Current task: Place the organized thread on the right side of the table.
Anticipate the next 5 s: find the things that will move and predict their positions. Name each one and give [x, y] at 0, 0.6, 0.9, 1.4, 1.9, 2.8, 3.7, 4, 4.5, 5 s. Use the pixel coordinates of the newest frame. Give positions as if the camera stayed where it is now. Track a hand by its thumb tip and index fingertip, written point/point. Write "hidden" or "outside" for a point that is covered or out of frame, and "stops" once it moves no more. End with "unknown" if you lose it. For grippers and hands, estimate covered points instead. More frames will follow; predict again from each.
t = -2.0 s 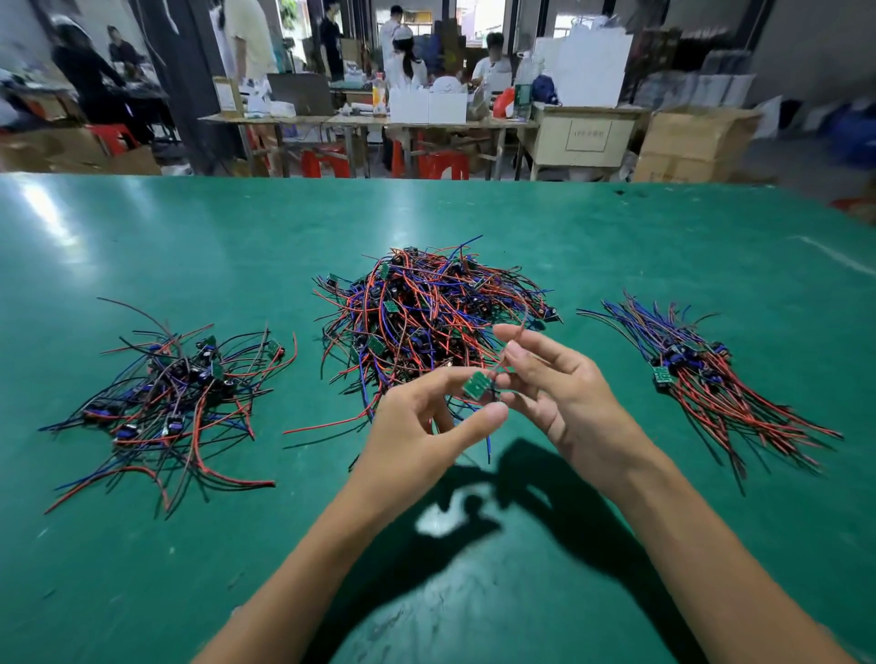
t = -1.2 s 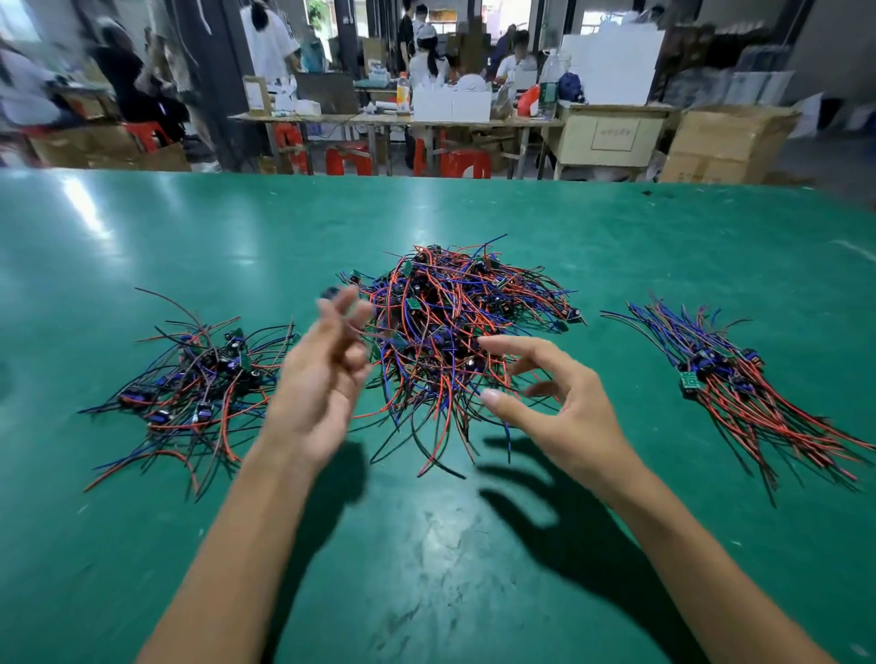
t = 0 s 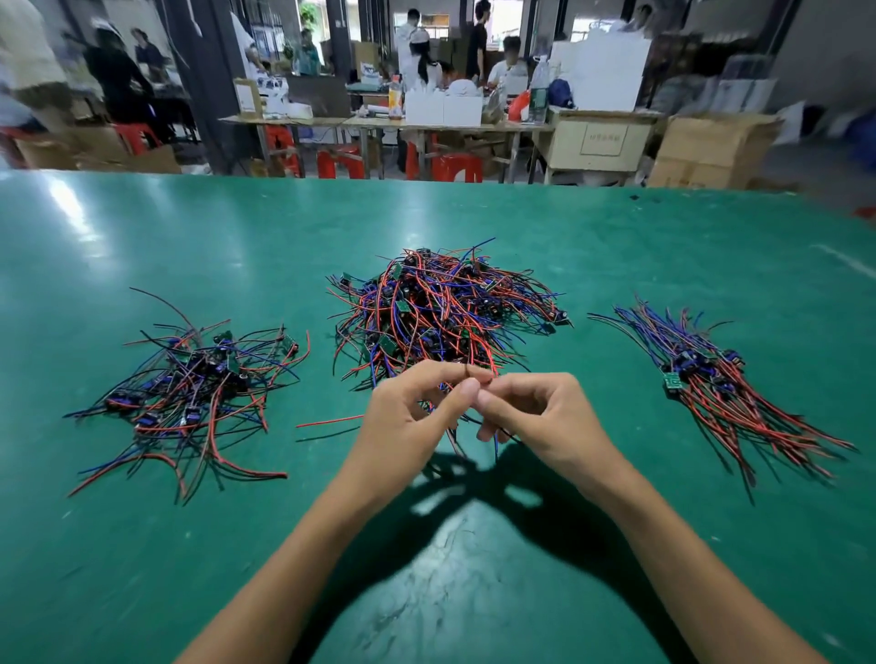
small circuit board with red, black and blue wires: hidden hidden hidden [457, 396] [458, 398] [454, 382] [429, 358] [427, 360] [120, 403] [120, 403]
left hand: [471, 383]/[485, 375] [177, 317]/[209, 290] [356, 351]/[357, 330] [370, 368]/[385, 360] [462, 415]/[466, 370] [460, 402]/[444, 371] [416, 356]/[430, 333] [425, 360]/[433, 341] [282, 322]/[275, 286] [396, 391]/[400, 372]
right hand: [475, 396]/[469, 408] [487, 399]/[487, 396] [444, 427]/[459, 413] [530, 356]/[533, 367] [533, 338]/[533, 348] [468, 382]/[463, 375] [464, 382]/[439, 370] [454, 396]/[442, 363] [488, 385]/[488, 358] [492, 389]/[496, 398]

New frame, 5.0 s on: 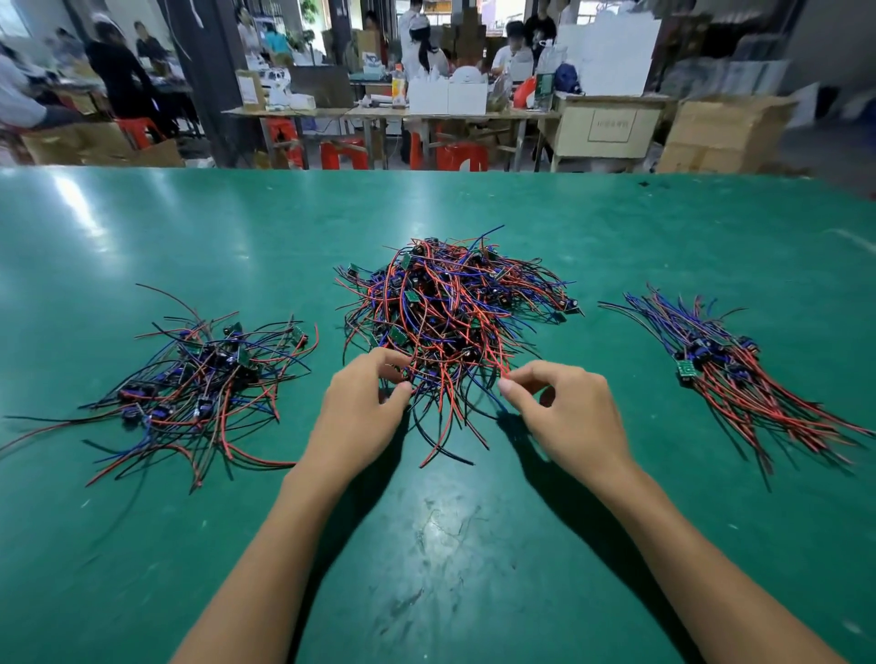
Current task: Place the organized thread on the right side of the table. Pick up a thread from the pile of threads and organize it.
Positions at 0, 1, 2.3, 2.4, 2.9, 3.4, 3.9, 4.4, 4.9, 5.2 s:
small circuit board with red, black and blue wires: hidden [480, 376] [521, 341] [526, 342] [532, 338] [552, 360] [573, 340] [557, 339] [567, 332] [558, 333]
left hand: [406, 381]/[410, 362] [484, 382]/[478, 366] [433, 346]/[437, 338] [435, 347]/[436, 336] [450, 354]/[448, 356] [457, 363]/[458, 352] [465, 375]/[464, 363] [490, 398]/[490, 399] [490, 420]/[503, 405] [485, 440]/[512, 441]
right hand: [503, 378]/[507, 386] [546, 334]/[521, 342] [566, 318]/[552, 330] [569, 317]/[556, 331] [514, 340]/[544, 322] [506, 360]/[529, 336] [526, 344]/[550, 321] [514, 351]/[542, 319] [526, 344]/[549, 313] [519, 351]/[538, 317]

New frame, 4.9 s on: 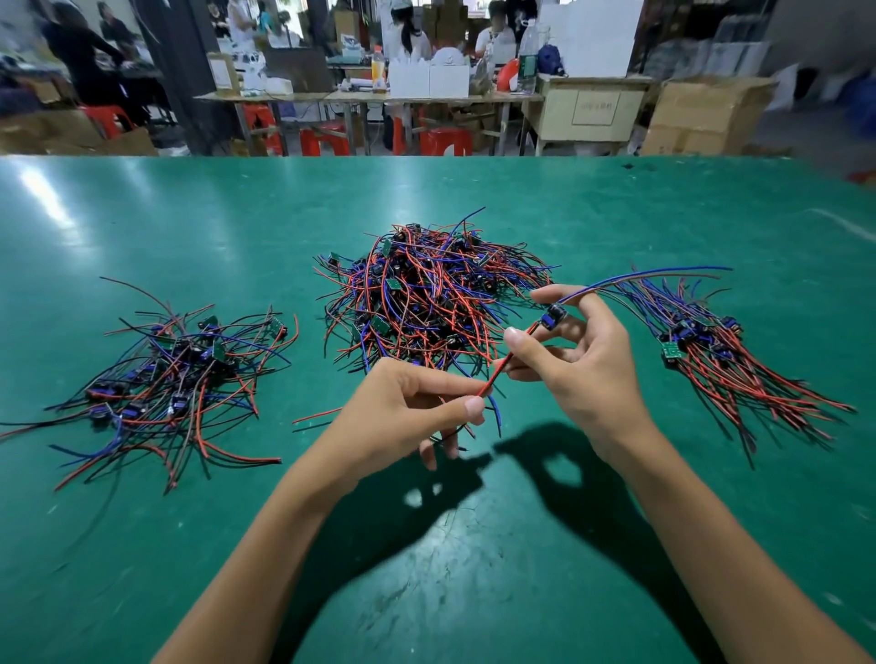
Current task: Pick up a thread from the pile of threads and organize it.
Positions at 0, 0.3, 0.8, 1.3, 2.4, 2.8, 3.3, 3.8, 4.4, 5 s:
small circuit board with red, black and blue wires: [552, 316] [542, 318] [543, 348] [498, 371] [490, 410] [479, 411] [502, 470] [467, 389] [439, 332] [510, 311]
left hand: [474, 409]/[488, 393] [470, 429]/[497, 429] [483, 453]/[519, 414] [469, 359]/[488, 378] [491, 380]/[510, 395] [472, 380]/[499, 397] [511, 447]/[523, 465] [467, 362]/[490, 362] [418, 321]/[432, 313] [469, 360]/[482, 315]
right hand: [510, 330]/[533, 297] [503, 338]/[522, 302] [525, 355]/[503, 335] [475, 416]/[456, 355] [490, 342]/[475, 360] [477, 360]/[441, 376] [531, 349]/[523, 355] [477, 348]/[440, 373] [452, 361]/[476, 338] [537, 306]/[527, 294]

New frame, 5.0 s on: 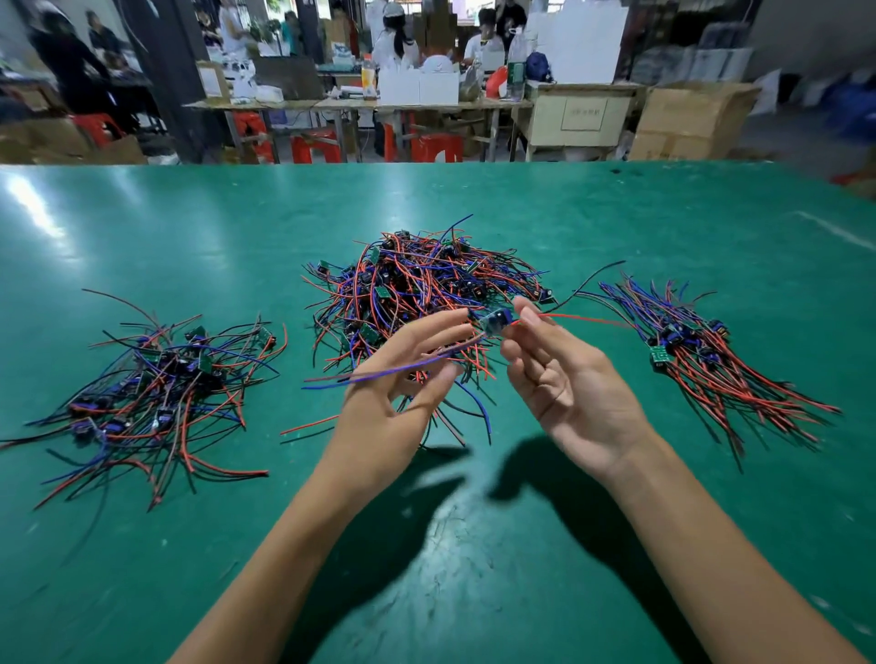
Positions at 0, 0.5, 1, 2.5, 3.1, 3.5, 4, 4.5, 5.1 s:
small circuit board with red, black and blue wires: [495, 319] [468, 410] [449, 418] [460, 460] [446, 429] [479, 377] [481, 366] [486, 370] [502, 366]
left hand: [457, 368]/[468, 323] [470, 384]/[483, 372] [468, 385]/[475, 380] [487, 434]/[489, 442] [465, 395]/[474, 393] [465, 402]/[476, 399] [458, 398]/[469, 388] [455, 390]/[460, 374] [447, 370]/[458, 367]
right hand: [523, 313]/[512, 302] [469, 372]/[469, 344] [472, 352]/[475, 354] [523, 355]/[507, 357] [472, 345]/[450, 368] [518, 312]/[495, 324] [527, 314]/[509, 320] [530, 318]/[518, 307] [509, 327]/[507, 330]

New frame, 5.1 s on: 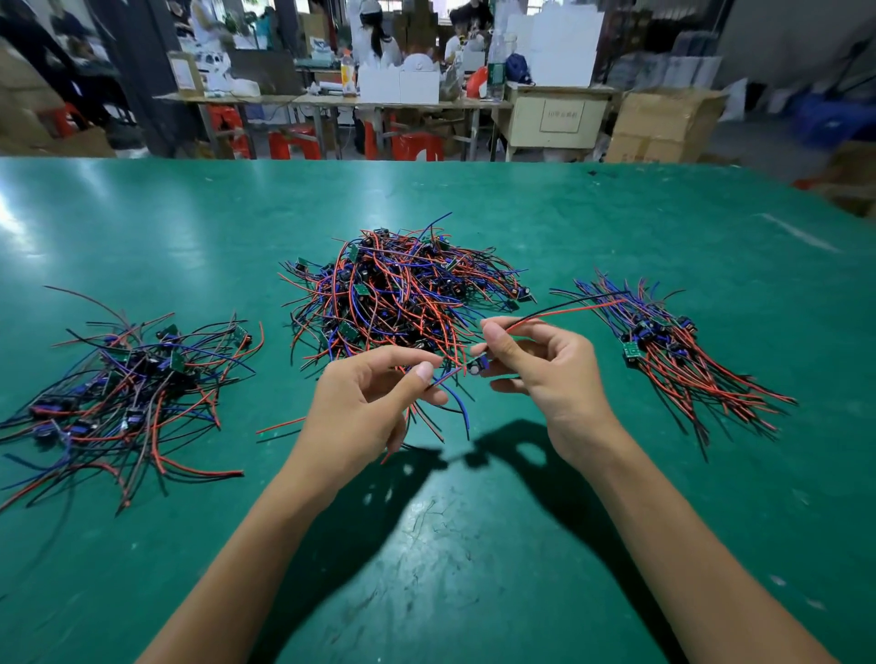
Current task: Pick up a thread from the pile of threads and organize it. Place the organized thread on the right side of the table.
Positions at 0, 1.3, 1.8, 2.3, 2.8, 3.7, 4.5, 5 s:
small circuit board with red, black and blue wires: hidden hidden hidden hidden hidden [471, 424] [432, 360] [156, 358]
left hand: [424, 366]/[436, 363] [397, 363]/[412, 360] [385, 366]/[390, 342] [383, 390]/[384, 365] [341, 368]/[369, 335] [466, 412]/[473, 386] [431, 376]/[420, 348] [182, 319]/[178, 297]
right hand: [485, 324]/[484, 327] [484, 348]/[481, 353] [492, 353]/[490, 352] [434, 399]/[438, 396] [502, 334]/[505, 342] [516, 315]/[510, 319] [485, 324]/[452, 389] [443, 370]/[446, 399]

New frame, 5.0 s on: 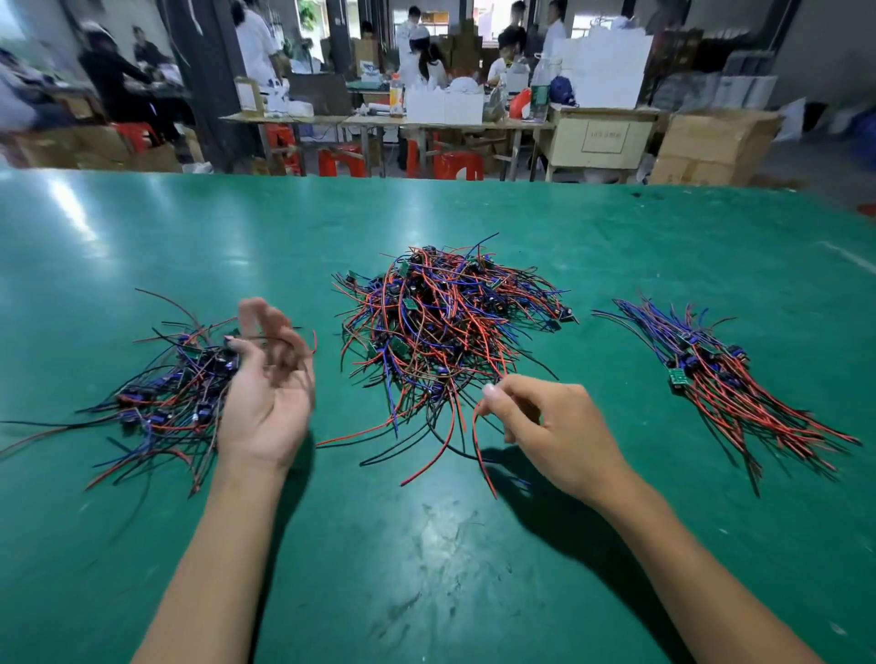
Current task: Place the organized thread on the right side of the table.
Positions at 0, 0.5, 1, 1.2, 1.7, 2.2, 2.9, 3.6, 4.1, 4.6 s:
small circuit board with red, black and blue wires: hidden [497, 389] [487, 367] [494, 369] [496, 359] [503, 346] [506, 369] [477, 392] [476, 415] [468, 424]
left hand: [255, 324]/[256, 305] [237, 280]/[269, 275] [441, 366]/[461, 317] [493, 387]/[500, 368] [478, 372]/[485, 366] [479, 380]/[480, 347] [487, 379]/[482, 355] [441, 345]/[356, 313] [429, 355]/[397, 328] [432, 352]/[431, 329]
right hand: [491, 385]/[490, 413] [463, 440]/[482, 434] [501, 378]/[508, 377] [528, 352]/[534, 355] [579, 323]/[580, 329] [529, 353]/[543, 313] [523, 361]/[546, 309] [487, 393]/[469, 365] [473, 392]/[463, 388] [466, 398]/[447, 397]

